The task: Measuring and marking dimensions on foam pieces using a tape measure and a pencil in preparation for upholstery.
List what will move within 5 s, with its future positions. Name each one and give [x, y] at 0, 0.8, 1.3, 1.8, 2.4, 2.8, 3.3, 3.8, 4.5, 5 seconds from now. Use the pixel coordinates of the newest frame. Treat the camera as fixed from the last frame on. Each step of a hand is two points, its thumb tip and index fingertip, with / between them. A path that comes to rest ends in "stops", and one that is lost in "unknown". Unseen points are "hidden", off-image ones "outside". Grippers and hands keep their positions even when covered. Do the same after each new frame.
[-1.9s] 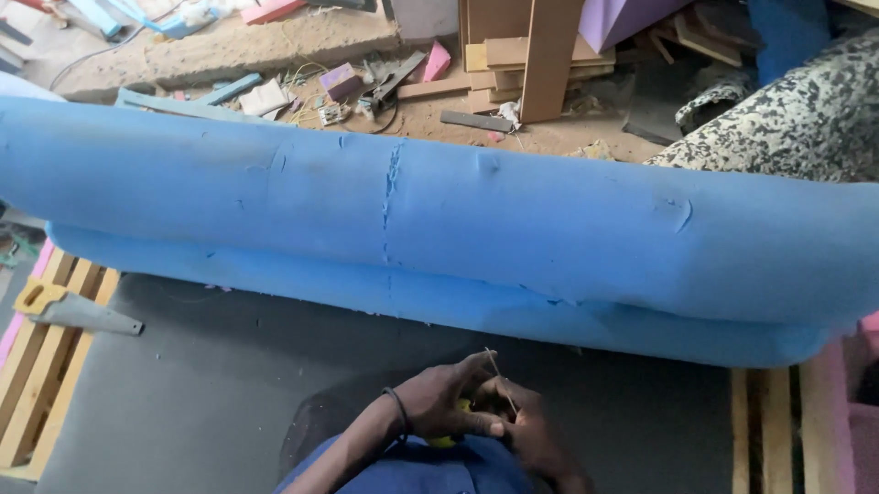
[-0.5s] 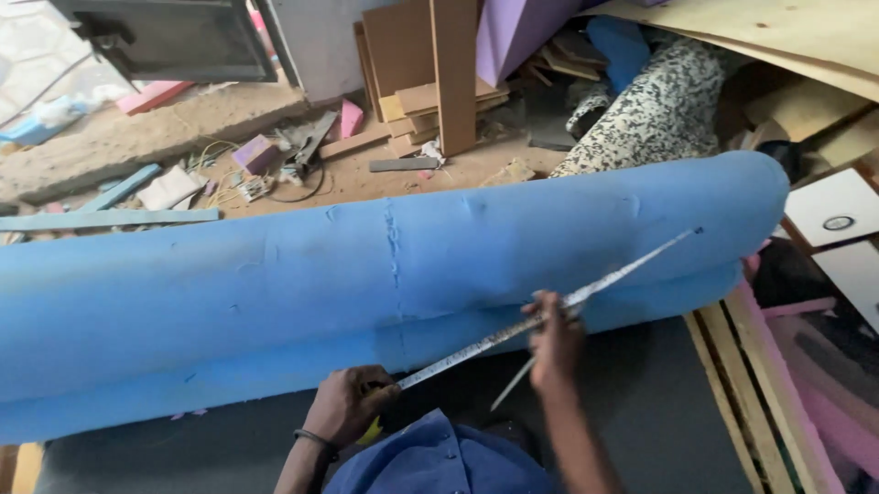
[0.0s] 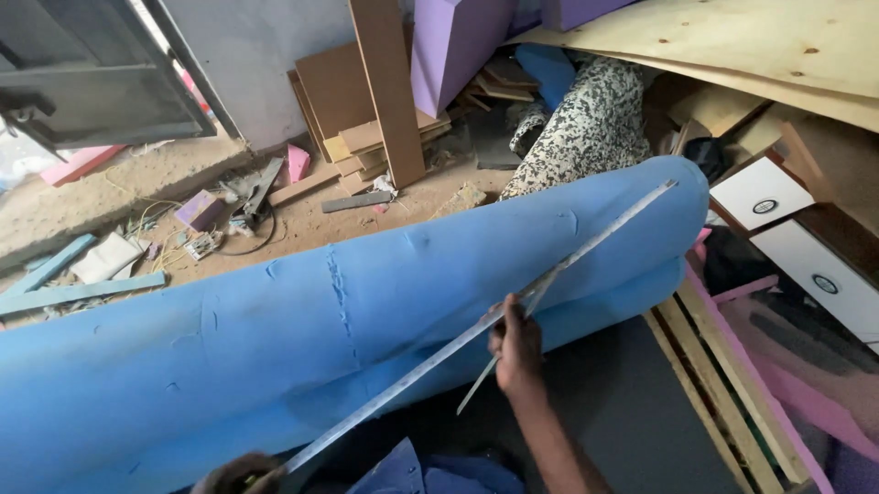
yellow tape measure: [250, 482] [219, 433] [216, 395] [211, 378] [180, 338] [202, 324] stops
long thin metal blade: [500, 353] [526, 318] [539, 402] [540, 411] [547, 403] [511, 378] [413, 251] [417, 248] [414, 254] [414, 254]
left hand: [290, 467]/[284, 465] [254, 384]/[256, 402] [250, 355]/[255, 365] [248, 340]/[252, 350] [216, 311]/[201, 309] [227, 310]/[216, 313] [229, 311]/[211, 317] stops
right hand: [511, 296]/[494, 314] [537, 258]/[527, 262] [535, 347]/[526, 349] [532, 358]/[522, 362] [526, 363]/[520, 368] [479, 327]/[480, 326] [412, 268]/[429, 246] [416, 263]/[428, 247] [416, 271]/[428, 248] [415, 271]/[427, 247]

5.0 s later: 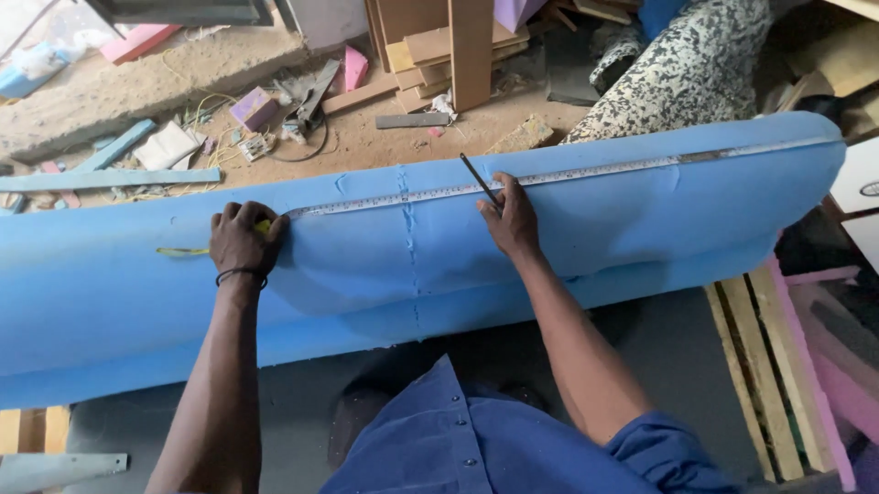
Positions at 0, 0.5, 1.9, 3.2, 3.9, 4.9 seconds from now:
yellow tape measure: [260, 228] [249, 225] [265, 209] [258, 222] [274, 219] [263, 222]
long thin metal blade: [481, 182] [464, 182] [465, 175] [485, 177] [516, 285] [515, 188]
left hand: [285, 220]/[269, 222] [271, 216]/[258, 215] [295, 201]/[278, 187] [282, 213]/[267, 215] [296, 207]/[278, 207] [282, 217]/[269, 218]
right hand: [480, 201]/[495, 177] [467, 201]/[485, 171] [470, 203]/[483, 169] [481, 203]/[494, 172] [509, 295]/[519, 273] [504, 219]/[523, 212]

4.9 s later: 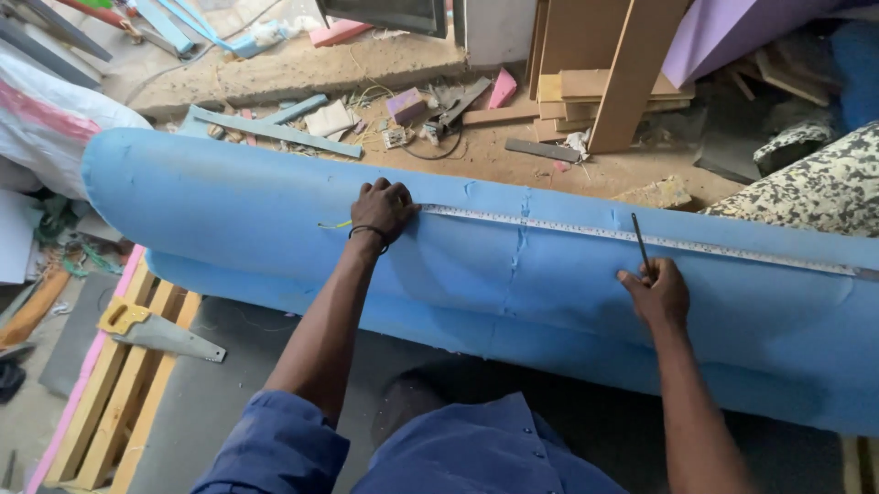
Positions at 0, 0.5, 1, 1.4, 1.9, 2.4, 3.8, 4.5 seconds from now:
yellow tape measure: [398, 206] [503, 335] [512, 291] [586, 383] [496, 407] [406, 428] [444, 226] [447, 224]
long thin metal blade: [641, 247] [662, 247] [677, 290] [698, 429] outside [713, 452] [646, 218] [647, 224]
left hand: [415, 206]/[404, 204] [536, 312]/[533, 315] [547, 260]/[545, 260] [619, 371]/[609, 375] [540, 390]/[535, 409] [441, 394]/[444, 412] [466, 212]/[447, 203] [467, 213]/[449, 204]
right hand: [619, 273]/[642, 273] [624, 277]/[643, 275] [638, 294]/[644, 288] [668, 429]/[669, 429] [675, 481]/[675, 488] [719, 411]/[731, 406] [580, 178]/[578, 169] [584, 177]/[576, 174]

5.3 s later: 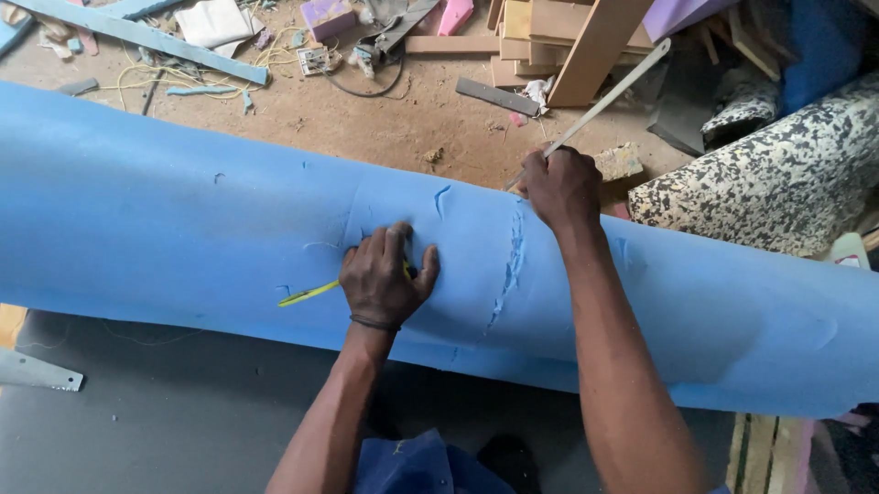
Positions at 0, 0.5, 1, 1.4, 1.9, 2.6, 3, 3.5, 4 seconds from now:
long thin metal blade: [588, 117] [595, 111] [605, 148] [616, 198] [610, 253] [569, 318] [559, 389] [546, 431] [528, 454]
right hand: [530, 157]/[523, 177] [533, 159]/[530, 179] [538, 177]/[529, 199] [547, 198]/[533, 196] [543, 215]/[534, 204] [532, 259]/[528, 236] [527, 312]/[529, 282] [518, 351]/[522, 318] [506, 379]/[508, 348]

